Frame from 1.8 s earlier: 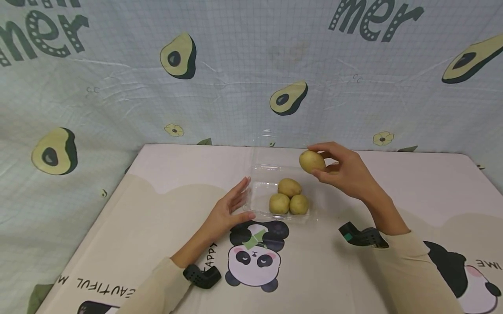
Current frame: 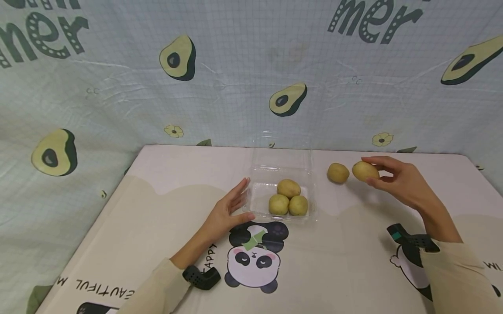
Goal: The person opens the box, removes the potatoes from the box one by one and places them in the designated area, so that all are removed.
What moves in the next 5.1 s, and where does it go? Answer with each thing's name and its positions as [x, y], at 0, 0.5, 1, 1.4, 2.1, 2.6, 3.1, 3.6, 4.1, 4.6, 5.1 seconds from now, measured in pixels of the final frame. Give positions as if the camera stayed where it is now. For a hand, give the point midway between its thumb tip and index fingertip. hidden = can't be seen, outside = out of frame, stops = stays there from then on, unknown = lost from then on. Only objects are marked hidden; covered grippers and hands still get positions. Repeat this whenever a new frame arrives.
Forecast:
yellow potato: [365, 172] [364, 178] stops
right hand: [362, 171] [359, 176] [356, 181] [356, 180] [355, 180] [355, 180] [354, 180] [355, 177] [350, 166] [325, 170] [299, 180]

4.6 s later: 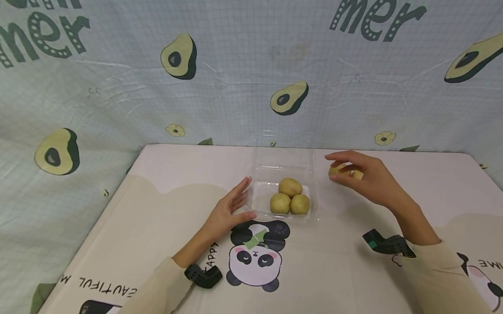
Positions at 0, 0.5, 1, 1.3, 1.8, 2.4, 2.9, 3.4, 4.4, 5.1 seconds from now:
yellow potato: [281, 203] [281, 203] [281, 203] [281, 203] [281, 203] [277, 203] [275, 202] [276, 201] [276, 201] [276, 192]
right hand: [326, 169] [300, 179] [285, 190] [281, 192] [279, 196] [273, 199] [271, 200] [271, 202] [271, 203] [271, 193]

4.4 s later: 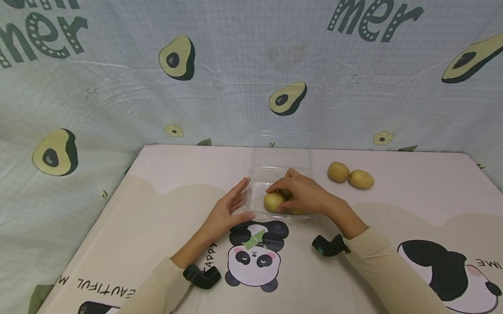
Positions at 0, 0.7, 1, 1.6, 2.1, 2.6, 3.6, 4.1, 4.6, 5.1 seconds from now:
yellow potato: [274, 201] [275, 192] [278, 188] [294, 178] [315, 174] [337, 171] [375, 173] [385, 175] [391, 179] [388, 184]
right hand: [270, 203] [269, 193] [272, 190] [289, 180] [310, 176] [333, 174] [371, 174] [380, 175] [386, 178] [384, 183]

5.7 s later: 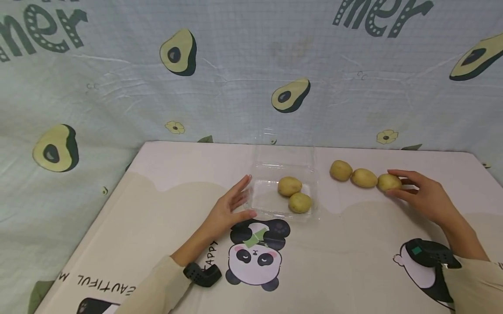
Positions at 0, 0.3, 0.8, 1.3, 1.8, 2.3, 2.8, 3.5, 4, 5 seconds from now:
right hand: [385, 182] [385, 181] [386, 181] [386, 181] [385, 182] [385, 182] [389, 174] [377, 156] [346, 154] [292, 181]

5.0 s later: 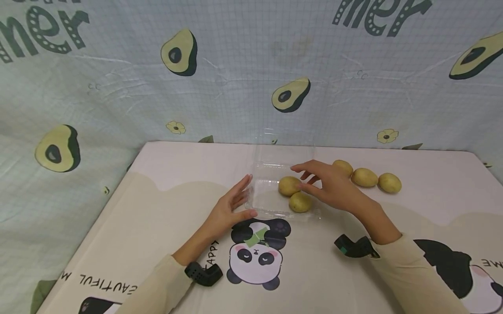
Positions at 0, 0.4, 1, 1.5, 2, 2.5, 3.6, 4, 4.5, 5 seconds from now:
yellow potato: [290, 186] [290, 186] [285, 188] [281, 190] [279, 191] [279, 191] [279, 192] [280, 189] [289, 179] [304, 175]
right hand: [292, 180] [287, 182] [281, 184] [276, 186] [273, 191] [271, 192] [271, 193] [272, 190] [283, 182] [298, 178]

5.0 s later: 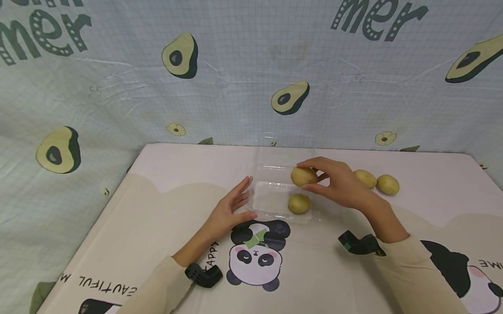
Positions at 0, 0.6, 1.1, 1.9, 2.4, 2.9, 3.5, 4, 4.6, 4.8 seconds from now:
yellow potato: [303, 176] [324, 176] [342, 175] [359, 179] [353, 186] [351, 189] stops
right hand: [298, 179] [319, 179] [336, 178] [354, 181] [347, 188] [345, 192] stops

